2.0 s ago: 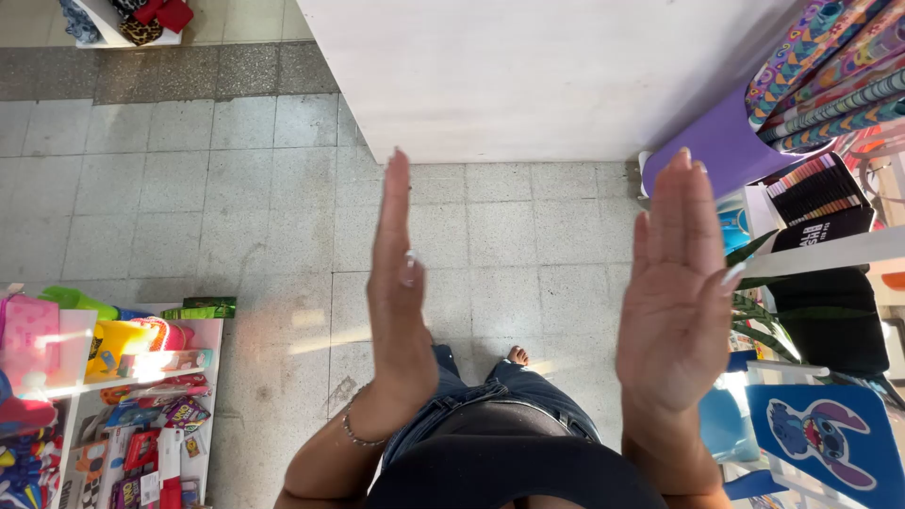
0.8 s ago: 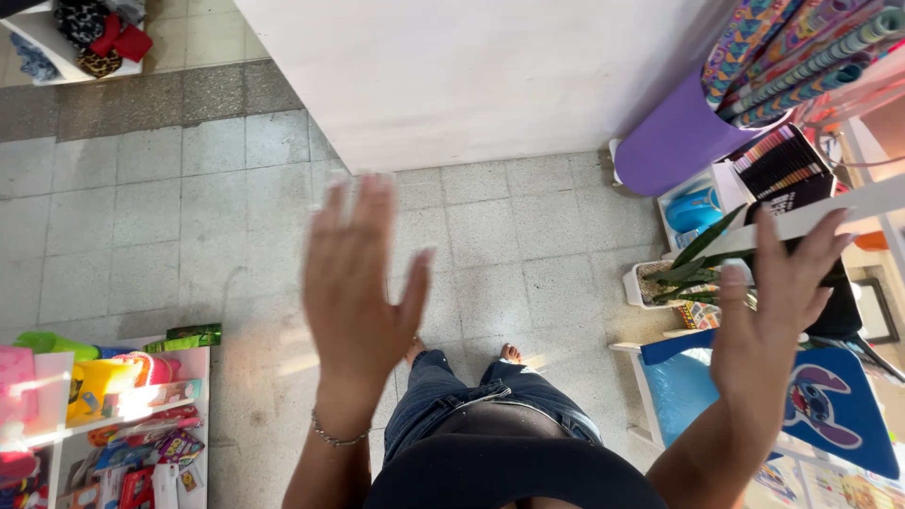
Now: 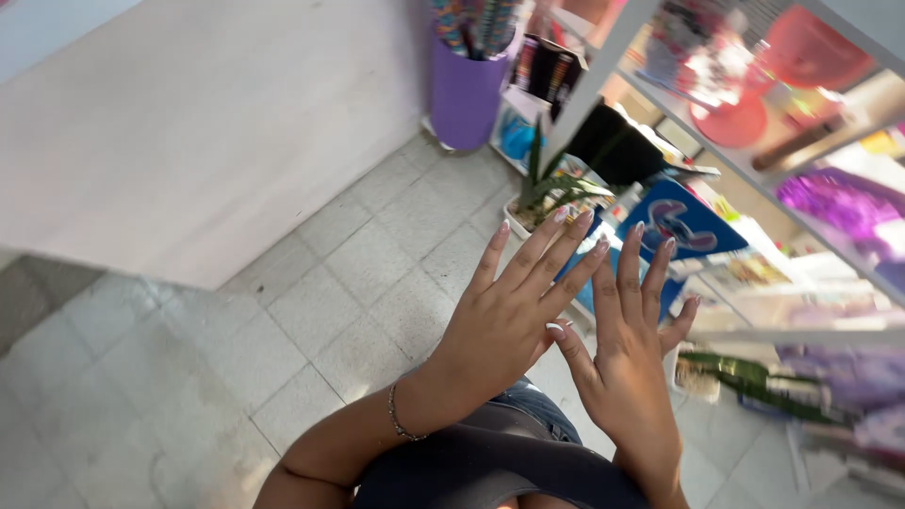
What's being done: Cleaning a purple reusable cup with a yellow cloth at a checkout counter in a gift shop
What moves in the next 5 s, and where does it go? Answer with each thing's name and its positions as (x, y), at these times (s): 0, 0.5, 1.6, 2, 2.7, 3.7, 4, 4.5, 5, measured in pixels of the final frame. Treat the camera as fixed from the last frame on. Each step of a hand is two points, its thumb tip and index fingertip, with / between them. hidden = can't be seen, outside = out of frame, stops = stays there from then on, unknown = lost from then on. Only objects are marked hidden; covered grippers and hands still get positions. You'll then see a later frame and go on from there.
teal and white chevron zip pouch: hidden hidden hidden hidden outside outside outside (858, 223) (799, 202)
left hand: (565, 322)/(606, 243) (627, 388)/(708, 332) outside (884, 434)/outside outside outside outside (742, 228)/(728, 268) (847, 292)/(776, 219)
right hand: (554, 321)/(602, 242) (650, 424)/(730, 375) outside outside outside outside outside outside (768, 269)/(781, 220)

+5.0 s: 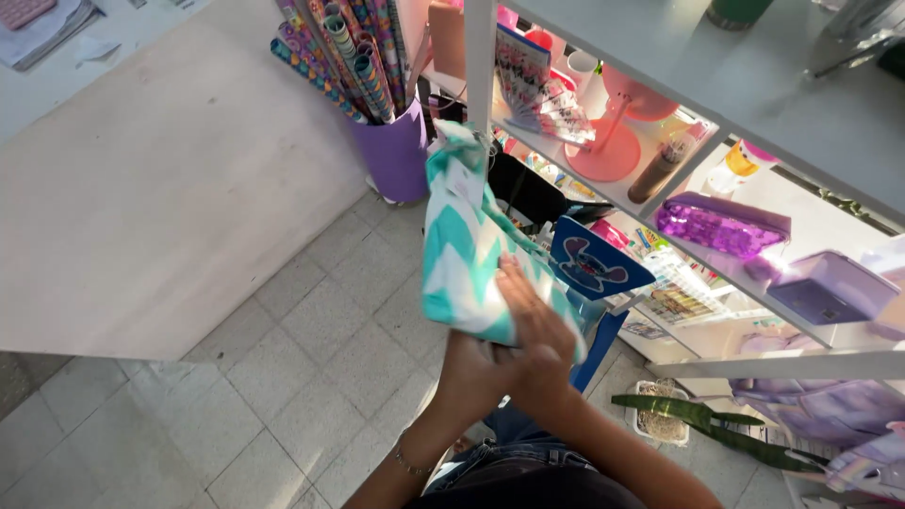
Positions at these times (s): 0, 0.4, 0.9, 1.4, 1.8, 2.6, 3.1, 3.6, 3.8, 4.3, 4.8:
teal and white chevron zip pouch: (484, 262) (442, 152) (444, 55) (419, 32) (425, 34) (547, 174) (585, 250) (572, 249) (564, 279) (531, 273) (534, 300)
mustard yellow cloth: outside outside outside outside (566, 25) (615, 206) (575, 302) (547, 296) (580, 322) (561, 326) (557, 315)
left hand: (555, 348)/(506, 274) (379, 146)/(402, 142) (417, 34)/(428, 44) (413, 4)/(424, 17) (433, 6)/(436, 22) (549, 137)/(558, 151) (564, 219)/(568, 232) (539, 225)/(560, 224) (546, 265)/(559, 261) (520, 249)/(524, 262) (511, 266)/(527, 275)
right hand: (486, 328)/(495, 277) (449, 201)/(464, 135) (504, 24)/(520, 19) (516, 20)/outside (539, 28)/(553, 23) (572, 228)/(577, 209) (567, 241)/(609, 219) (520, 269)/(550, 253) (578, 283)/(627, 272) (570, 313)/(588, 295) (519, 284)/(564, 278)

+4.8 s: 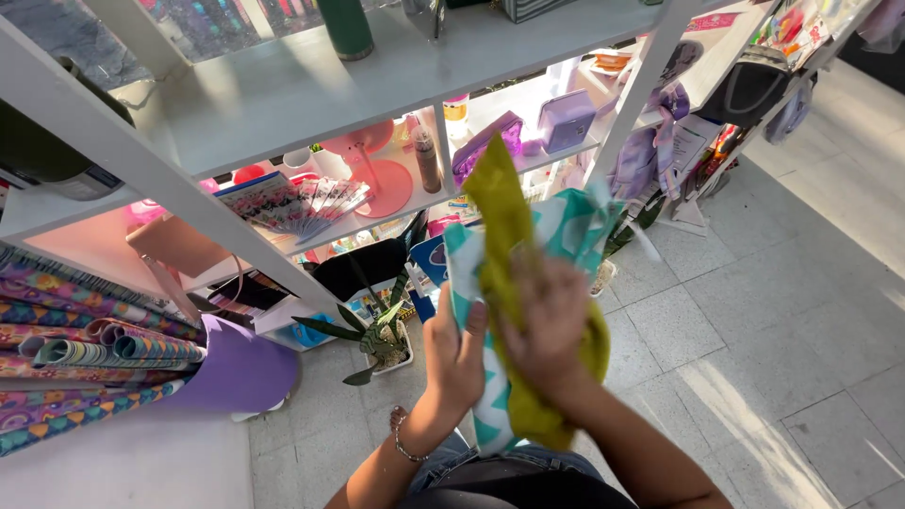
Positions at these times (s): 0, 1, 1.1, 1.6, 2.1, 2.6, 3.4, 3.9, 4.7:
teal and white chevron zip pouch: (516, 304) (405, 443) (375, 474) outside outside outside outside outside outside
mustard yellow cloth: (523, 297) (401, 433) outside outside outside outside outside outside outside
left hand: (473, 307)/(480, 301) (349, 472)/(360, 440) outside/(316, 494) outside outside outside outside outside outside
right hand: (496, 308)/(511, 269) (391, 406)/(384, 372) outside/(325, 505) outside outside (696, 493)/(662, 475) outside outside outside

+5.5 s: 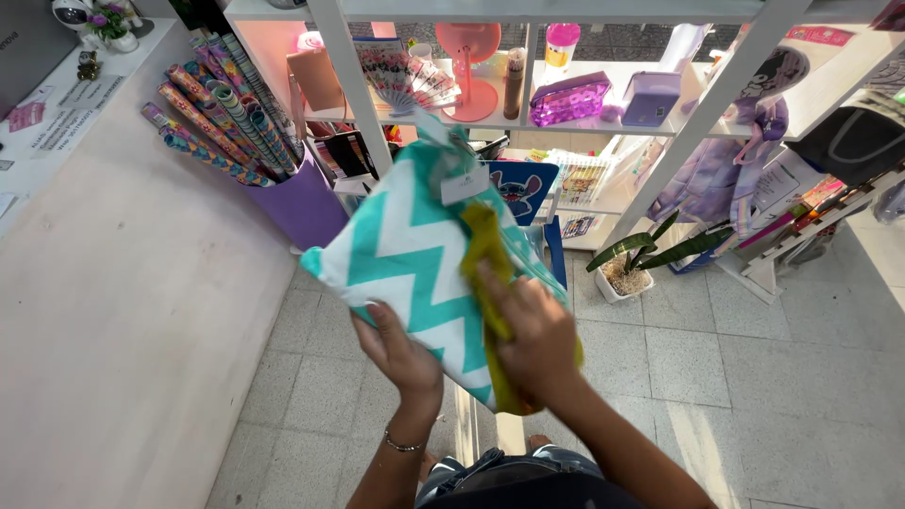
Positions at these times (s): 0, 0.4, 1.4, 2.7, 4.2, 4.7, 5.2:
teal and white chevron zip pouch: (431, 266) (442, 268) (507, 293) (390, 277) (481, 271) (526, 282) (488, 277)
mustard yellow cloth: (498, 304) (470, 315) (541, 296) (508, 316) (532, 300) (545, 308) (526, 293)
left hand: (364, 301)/(363, 272) (372, 291)/(374, 270) (442, 349)/(434, 312) (314, 308)/(328, 280) (451, 286)/(455, 294) (500, 300)/(505, 325) (472, 296)/(483, 304)
right hand: (496, 313)/(481, 277) (474, 361)/(451, 319) (562, 292)/(551, 265) (491, 356)/(500, 281) (550, 261)/(554, 207) (539, 286)/(540, 254) (528, 279)/(508, 253)

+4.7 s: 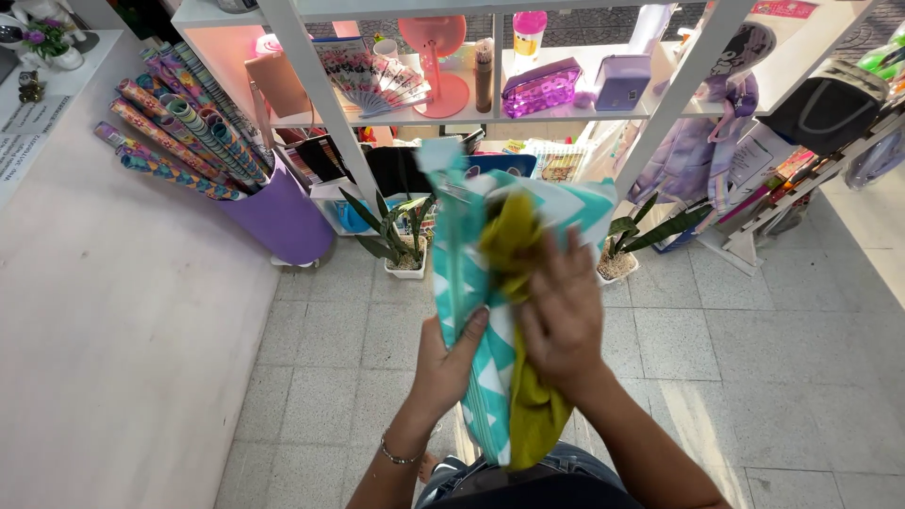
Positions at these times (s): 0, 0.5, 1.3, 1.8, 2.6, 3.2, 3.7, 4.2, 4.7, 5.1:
teal and white chevron zip pouch: (506, 290) (467, 286) (423, 279) (465, 287) (450, 274) (390, 264) (411, 282) (446, 261) (454, 257) (410, 265)
mustard yellow cloth: (526, 318) (505, 306) (418, 360) (419, 351) (422, 349) (454, 321) (520, 345) (464, 372) (467, 371) (424, 363)
left hand: (480, 311)/(488, 335) (452, 309)/(464, 315) (421, 300)/(407, 285) (444, 320)/(453, 314) (427, 313)/(424, 288) (386, 307)/(373, 290) (378, 287)/(374, 282) (398, 315)/(439, 281) (455, 354)/(441, 294) (403, 323)/(398, 298)
right hand: (519, 295)/(517, 263) (506, 292)/(483, 266) (444, 376)/(418, 358) (446, 368)/(429, 351) (456, 348)/(436, 325) (472, 326)/(454, 307) (495, 323)/(524, 273) (471, 322)/(451, 294) (491, 320)/(451, 306) (458, 370)/(418, 349)

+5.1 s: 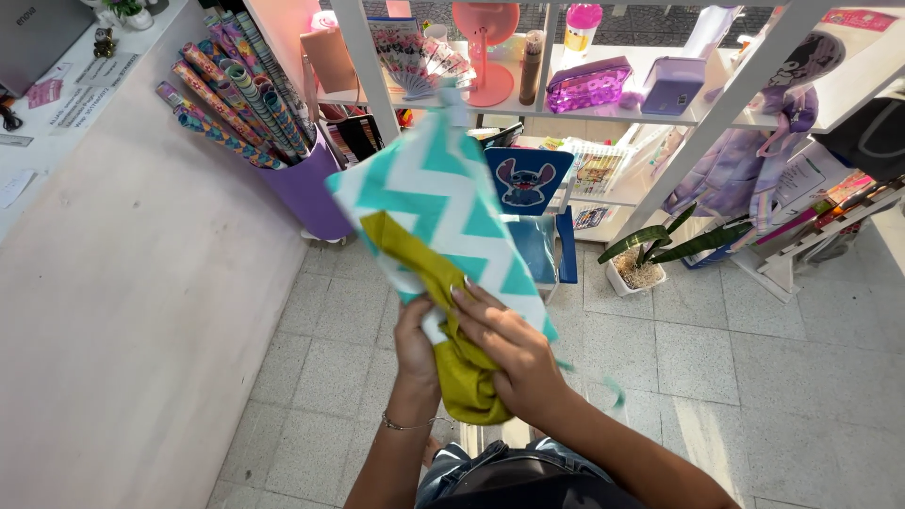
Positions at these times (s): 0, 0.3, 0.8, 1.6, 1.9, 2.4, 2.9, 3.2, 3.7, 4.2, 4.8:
teal and white chevron zip pouch: (445, 240) (411, 252) (459, 230) (440, 243) (476, 237) (429, 244) (342, 236) (274, 261) (234, 383) (337, 396) (345, 395)
mustard yellow cloth: (455, 328) (542, 309) (485, 307) (488, 361) (496, 326) (528, 319) (443, 318) (401, 333) (290, 457) (360, 492) outside
left hand: (433, 295)/(430, 272) (417, 284)/(408, 261) (454, 287)/(458, 272) (407, 269)/(414, 268) (444, 275)/(440, 271) (377, 271)/(401, 264) (297, 276)/(328, 258) (236, 306)/(280, 278) (259, 416)/(246, 406) (342, 470)/(321, 458) (391, 435)/(379, 428)
right hand: (488, 339)/(451, 314) (578, 272)/(565, 237) (513, 304)/(481, 276) (511, 327)/(494, 319) (513, 291)/(492, 279) (615, 232)/(610, 200) (476, 301)/(476, 269) (396, 329)/(430, 255) (367, 447)/(337, 472) (388, 495)/outside outside

